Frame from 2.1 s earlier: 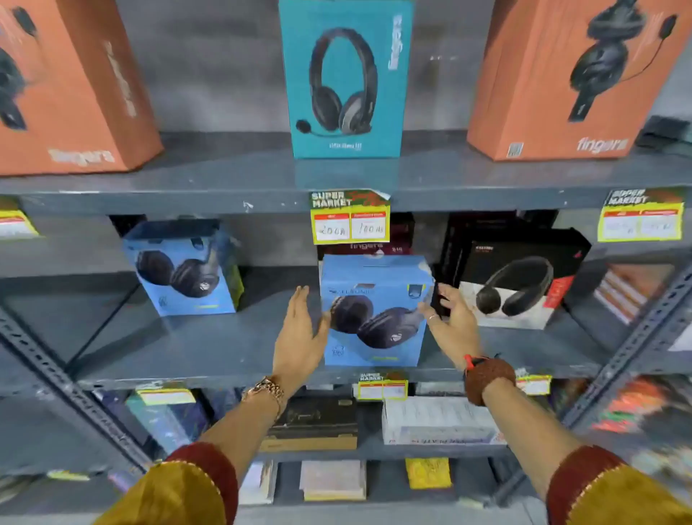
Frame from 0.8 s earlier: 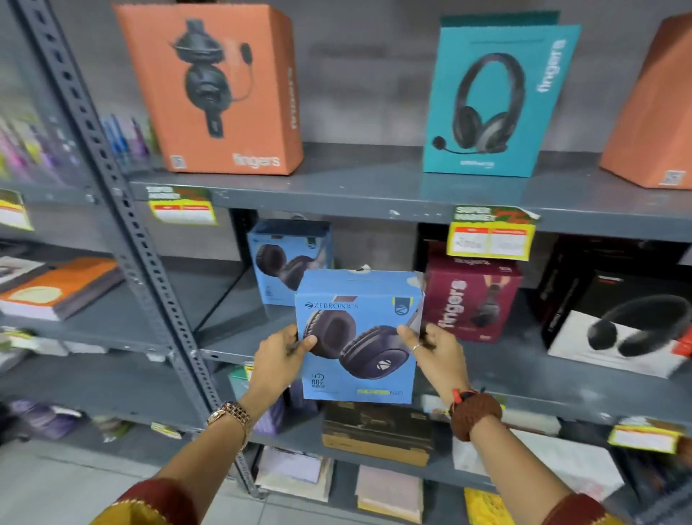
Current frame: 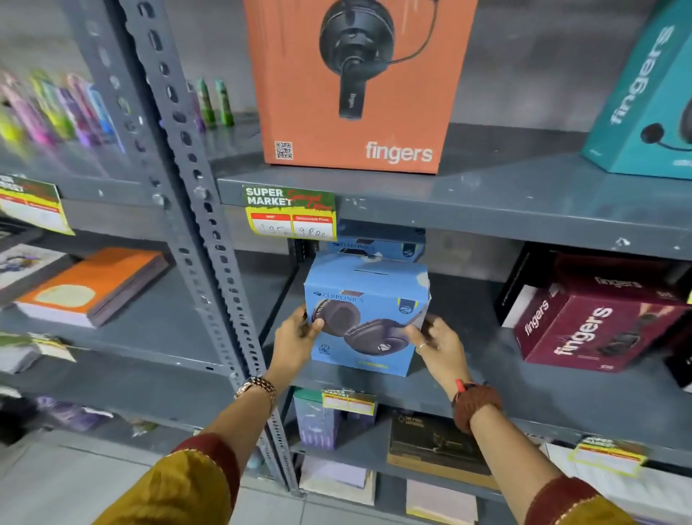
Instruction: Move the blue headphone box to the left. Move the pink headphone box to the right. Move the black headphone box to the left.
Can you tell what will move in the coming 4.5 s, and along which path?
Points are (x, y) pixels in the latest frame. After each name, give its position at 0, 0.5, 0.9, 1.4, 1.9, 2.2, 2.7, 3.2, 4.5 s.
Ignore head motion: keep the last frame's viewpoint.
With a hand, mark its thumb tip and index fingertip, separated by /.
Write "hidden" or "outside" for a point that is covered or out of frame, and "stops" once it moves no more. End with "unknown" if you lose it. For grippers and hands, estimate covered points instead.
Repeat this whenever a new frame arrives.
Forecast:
blue headphone box: (365, 316) (349, 316) stops
pink headphone box: (595, 319) (595, 319) (595, 319) (614, 337) (616, 402) (543, 368) (488, 330) (483, 333) (483, 333)
black and white headphone box: (681, 363) (681, 363) (681, 363) (681, 363) (681, 363) (681, 363) (681, 363) (681, 363) outside
left hand: (322, 320)/(320, 312) (406, 368)/(408, 363) (551, 341)/(531, 324) (565, 349)/(548, 315) (549, 421)/(534, 375) (498, 409)/(479, 375) (455, 376)/(440, 334) (534, 409)/(524, 383) outside
right hand: (408, 330)/(412, 318) (552, 386)/(548, 374) (666, 349)/(669, 338) (670, 342)/(660, 327) (688, 422)/(671, 391) (592, 409)/(595, 367) (532, 368)/(535, 325) (672, 431)/(672, 391) outside

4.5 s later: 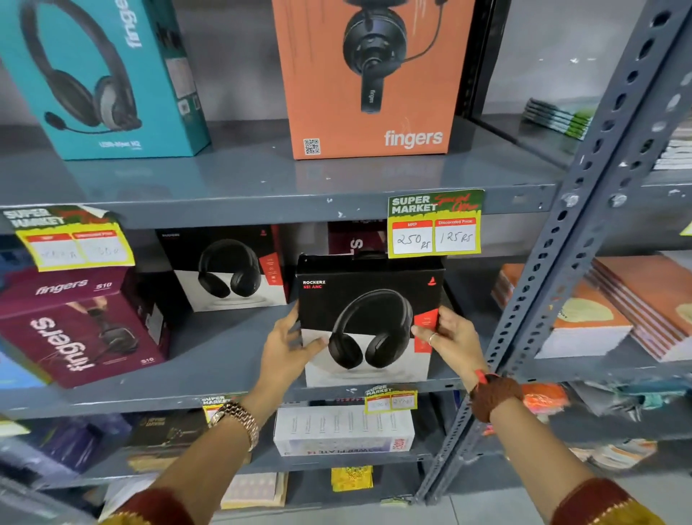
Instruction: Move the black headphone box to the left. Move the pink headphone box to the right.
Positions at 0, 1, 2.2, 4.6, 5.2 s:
pink headphone box: (84, 327) (84, 327) (73, 348) (390, 304) (390, 304)
black and white headphone box: (369, 323) (236, 305) (220, 310) stops
left hand: (327, 340)/(304, 303) (171, 345)/(158, 299) outside (217, 329)/(202, 318) (152, 326)/(163, 309)
right hand: (411, 332)/(414, 317) (261, 330)/(278, 298) (79, 317)/(114, 318) (367, 288)/(373, 263) (289, 387)/(298, 370)

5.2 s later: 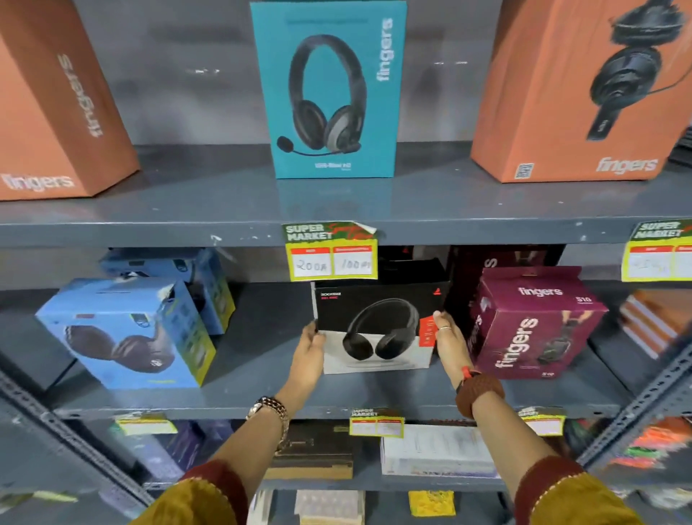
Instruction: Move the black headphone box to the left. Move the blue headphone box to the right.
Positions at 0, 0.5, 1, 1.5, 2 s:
black and white headphone box: (378, 322) (361, 325) stops
left hand: (320, 336)/(320, 320) (307, 342)/(298, 318) (293, 364)/(275, 346) (109, 367)/(94, 368) (18, 327)/(75, 326)
right hand: (464, 404)/(456, 388) (439, 412)/(438, 377) (419, 362)/(428, 362) (270, 357)/(268, 351) (157, 359)/(179, 324)

